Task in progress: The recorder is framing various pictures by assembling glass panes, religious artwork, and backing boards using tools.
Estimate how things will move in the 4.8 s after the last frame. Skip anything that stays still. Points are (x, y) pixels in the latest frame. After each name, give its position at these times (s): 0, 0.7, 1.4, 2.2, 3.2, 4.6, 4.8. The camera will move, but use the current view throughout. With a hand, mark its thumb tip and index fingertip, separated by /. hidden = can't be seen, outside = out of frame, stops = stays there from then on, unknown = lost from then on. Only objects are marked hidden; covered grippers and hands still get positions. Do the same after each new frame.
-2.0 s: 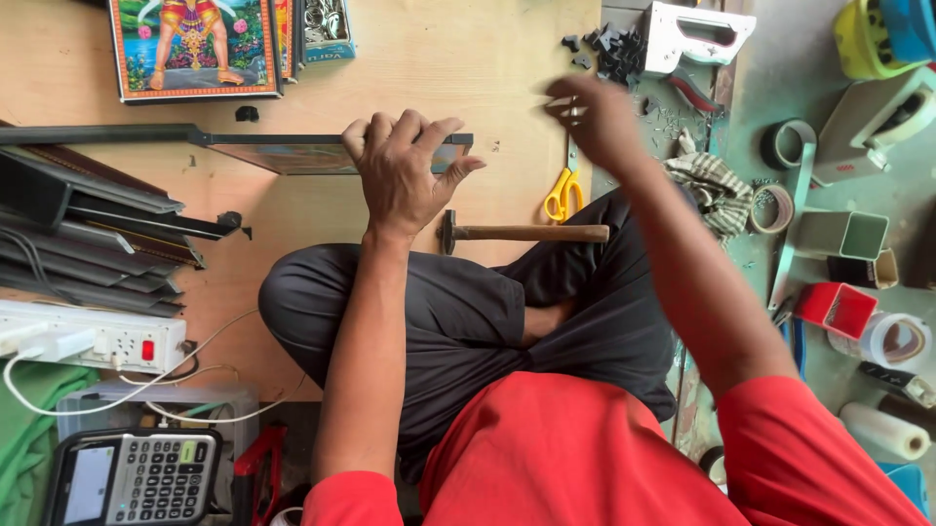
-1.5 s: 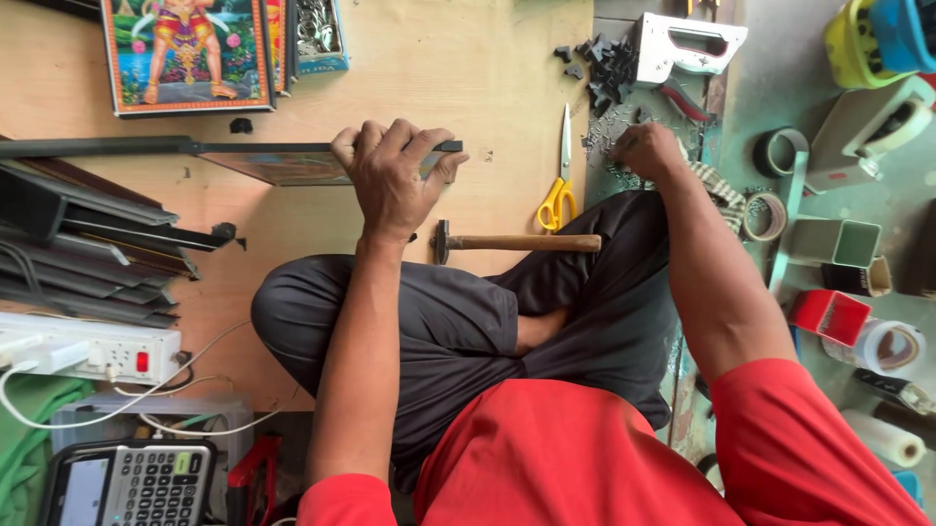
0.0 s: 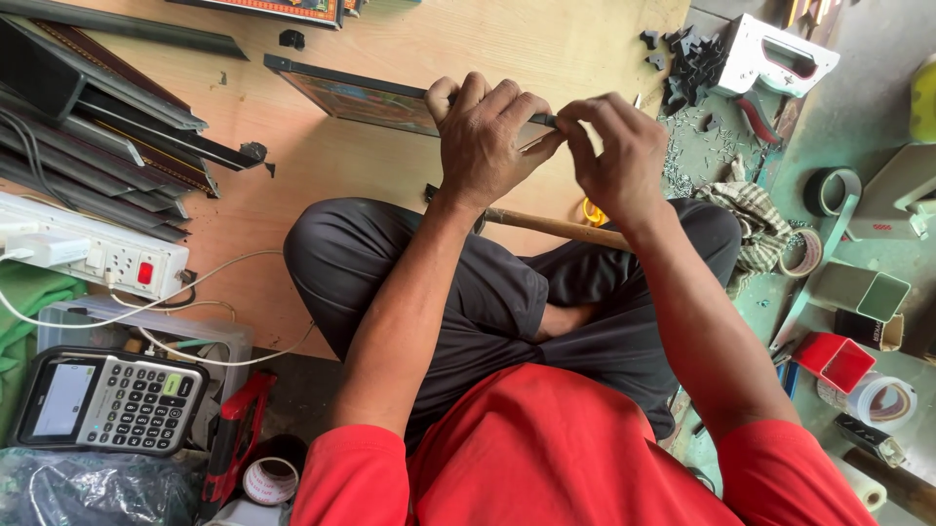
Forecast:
black-framed religious picture: (409, 105) (414, 106) (405, 95) (408, 105) (438, 101) (545, 105) (546, 102)
wooden-handled hammer: (548, 225) (548, 225) (630, 154) (593, 223) (549, 227) stops
left hand: (569, 127)/(543, 114) (569, 128)/(540, 113) (567, 119)/(537, 110) (556, 131)/(538, 106) (542, 98)/(527, 75) (468, 114)/(469, 98) (474, 117)/(471, 103)
right hand: (558, 118)/(567, 116) (582, 180)/(581, 168) (674, 211)/(681, 162) (607, 249)/(605, 215) (675, 143)/(676, 144) (483, 100)/(484, 90) (478, 104)/(480, 95)

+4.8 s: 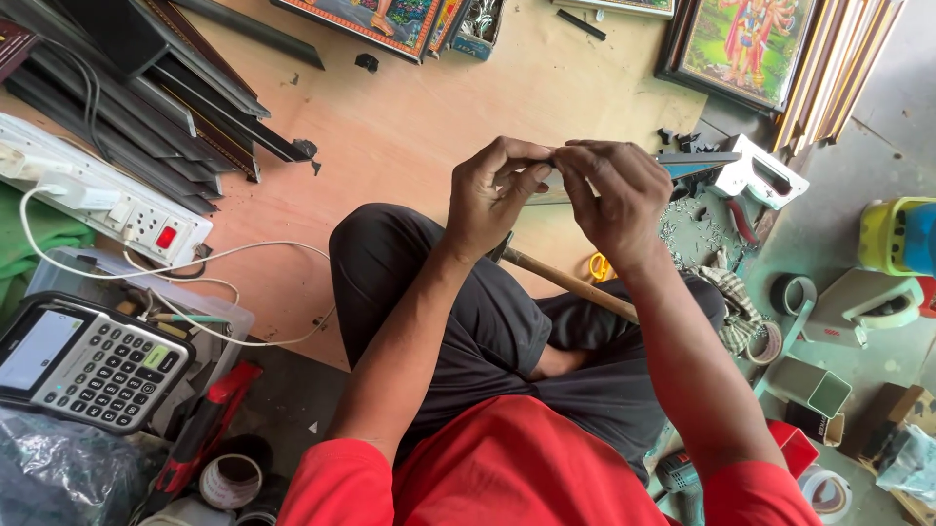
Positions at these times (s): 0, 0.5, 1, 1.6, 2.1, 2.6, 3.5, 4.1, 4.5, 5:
black-framed religious picture: (614, 171) (630, 182) (635, 181) (641, 176) (635, 183) (547, 139) (529, 132) (520, 128) (541, 137) (548, 137)
wooden-handled hammer: (567, 281) (567, 281) (619, 277) (677, 222) (644, 228) (556, 268) stops
left hand: (543, 168)/(544, 156) (552, 176)/(556, 173) (545, 173)/(550, 169) (547, 177)/(545, 171) (534, 177)/(535, 164) (520, 86)/(508, 79) (653, 180)/(612, 153) (641, 192)/(614, 155) (638, 181)/(615, 160) (644, 186)/(615, 164)
right hand: (555, 158)/(561, 151) (565, 256)/(573, 218) (648, 329)/(645, 295) (694, 263)/(711, 228) (677, 272)/(678, 226) (669, 212)/(682, 196) (658, 171)/(679, 151) (671, 188)/(685, 156) (792, 209)/(794, 204) (702, 214)/(719, 210)

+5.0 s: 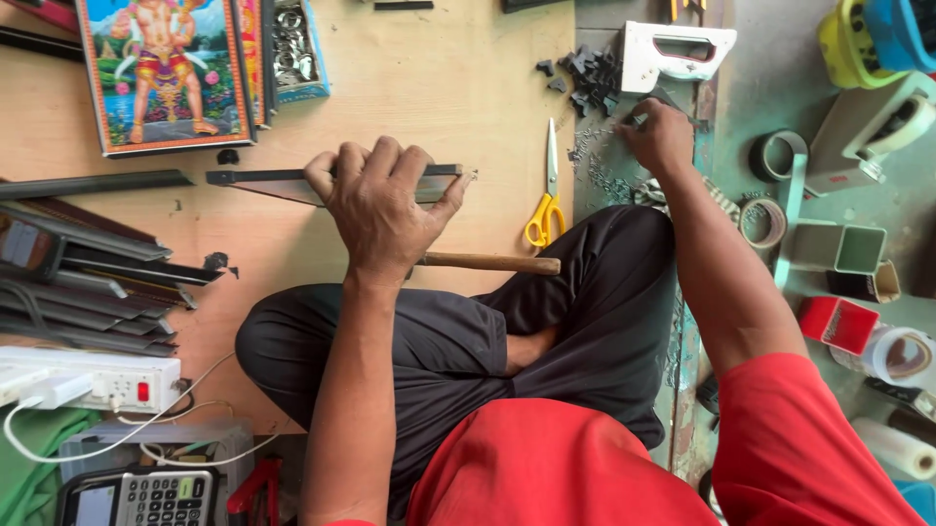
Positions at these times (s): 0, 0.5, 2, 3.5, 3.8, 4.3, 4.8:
black-framed religious picture: (336, 183) (317, 182) (321, 186) (329, 195) stops
left hand: (466, 173)/(422, 169) (462, 175)/(413, 161) (464, 187)/(426, 138) (451, 191)/(442, 160) (460, 203)/(437, 156) (461, 188)/(422, 168) (463, 188)/(429, 174)
right hand: (621, 125)/(638, 112) (550, 90)/(561, 95) (506, 128)/(499, 97) (617, 141)/(618, 139) (623, 139)/(618, 131) (457, 170)/(464, 165) (447, 180)/(450, 170)

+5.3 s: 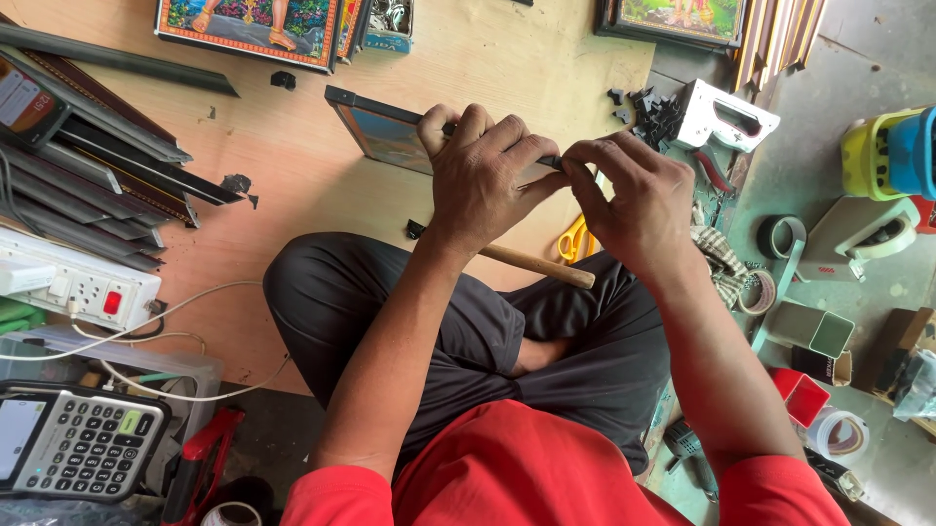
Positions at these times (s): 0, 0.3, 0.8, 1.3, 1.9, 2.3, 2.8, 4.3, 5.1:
black-framed religious picture: (439, 140) (440, 133) (445, 139) (451, 142) (454, 136) (459, 134) (455, 130) (547, 153) (534, 148)
wooden-handled hammer: (518, 259) (518, 259) (518, 259) (597, 228) (659, 214) (724, 221) (688, 204) (541, 272) (541, 272)
left hand: (578, 177)/(552, 154) (566, 162)/(560, 143) (566, 168)/(557, 159) (569, 162)/(561, 155) (576, 154)/(565, 150) (571, 153)/(563, 138) (557, 151)/(556, 133) (449, 165)/(443, 147) (447, 151)/(449, 137)
right hand: (566, 163)/(571, 156) (567, 159)/(572, 141) (566, 198)/(580, 158) (610, 263)/(608, 243) (683, 269)/(703, 223) (729, 268)/(751, 229) (698, 255)/(714, 219) (651, 184)/(653, 182) (472, 143)/(472, 134)

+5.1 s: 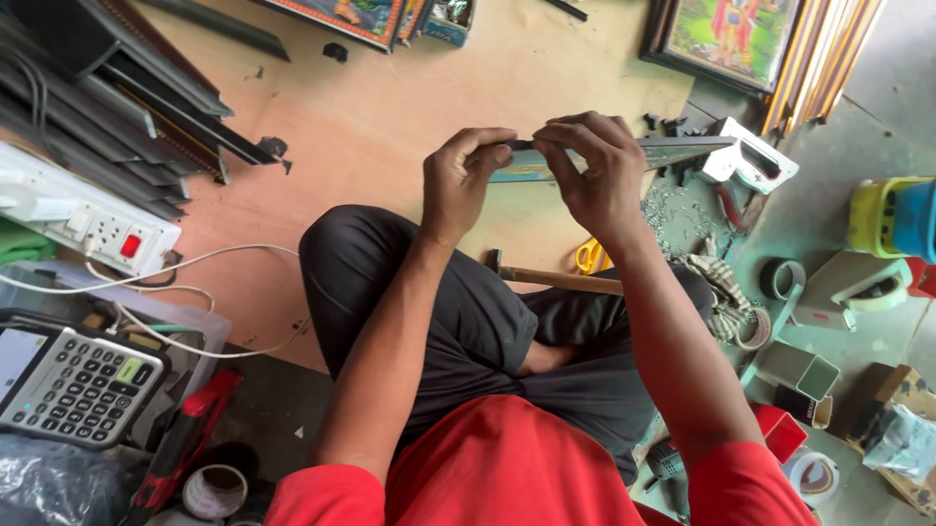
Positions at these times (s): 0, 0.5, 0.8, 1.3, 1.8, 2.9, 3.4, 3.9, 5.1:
black-framed religious picture: (600, 158) (615, 155) (619, 163) (612, 165) (621, 160) (629, 153) (485, 121) (490, 115) (494, 120)
wooden-handled hammer: (559, 279) (559, 279) (559, 279) (577, 286) (623, 197) (597, 249) (594, 260) stops
left hand: (508, 147)/(511, 134) (511, 150)/(512, 139) (517, 154)/(515, 148) (516, 157)/(518, 155) (517, 153)/(517, 150) (548, 148)/(549, 127) (459, 95)/(466, 80) (614, 186)/(589, 149) (630, 199)/(596, 155)
right hand: (540, 143)/(544, 134) (517, 148)/(521, 138) (526, 167)/(523, 146) (564, 290)/(556, 268) (633, 232)/(641, 189) (598, 255)/(599, 224) (676, 167)/(693, 161) (667, 176)/(675, 157) (639, 169)/(638, 151)

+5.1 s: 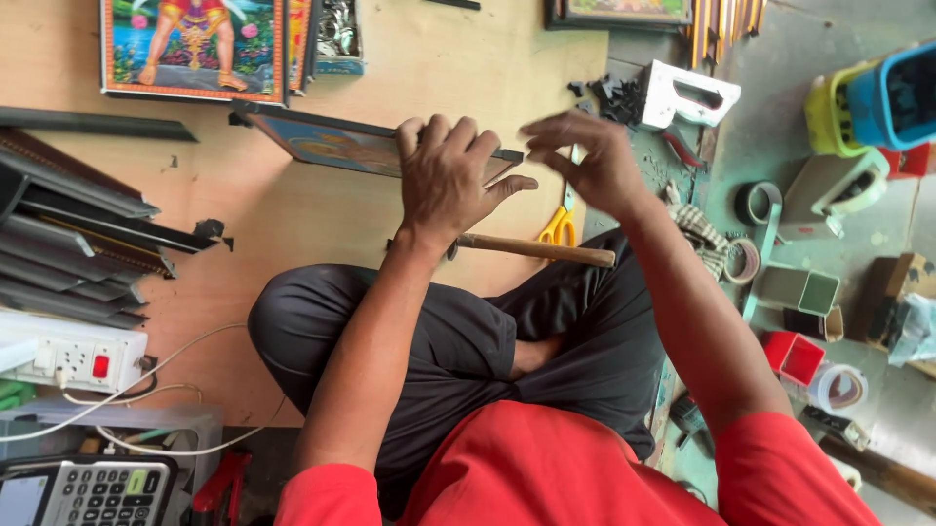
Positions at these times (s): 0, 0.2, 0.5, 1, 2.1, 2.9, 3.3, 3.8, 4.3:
wooden-handled hammer: (529, 248) (529, 248) (529, 248) (529, 248) (529, 248) (529, 248) (529, 246) (617, 187) (600, 187)
left hand: (535, 184)/(490, 149) (538, 169)/(494, 150) (525, 165)/(511, 146) (499, 160)/(489, 141) (525, 167)/(499, 150) (511, 158)/(499, 155) (515, 158)/(504, 154) (513, 157)/(503, 154) (507, 157)/(499, 145)
right hand: (541, 149)/(533, 133) (608, 136)/(612, 140) (608, 199)/(622, 183) (627, 159)/(629, 158) (515, 155)/(517, 148) (534, 181)/(520, 146) (508, 272)/(506, 222) (636, 223)/(646, 181) (620, 224)/(629, 183)

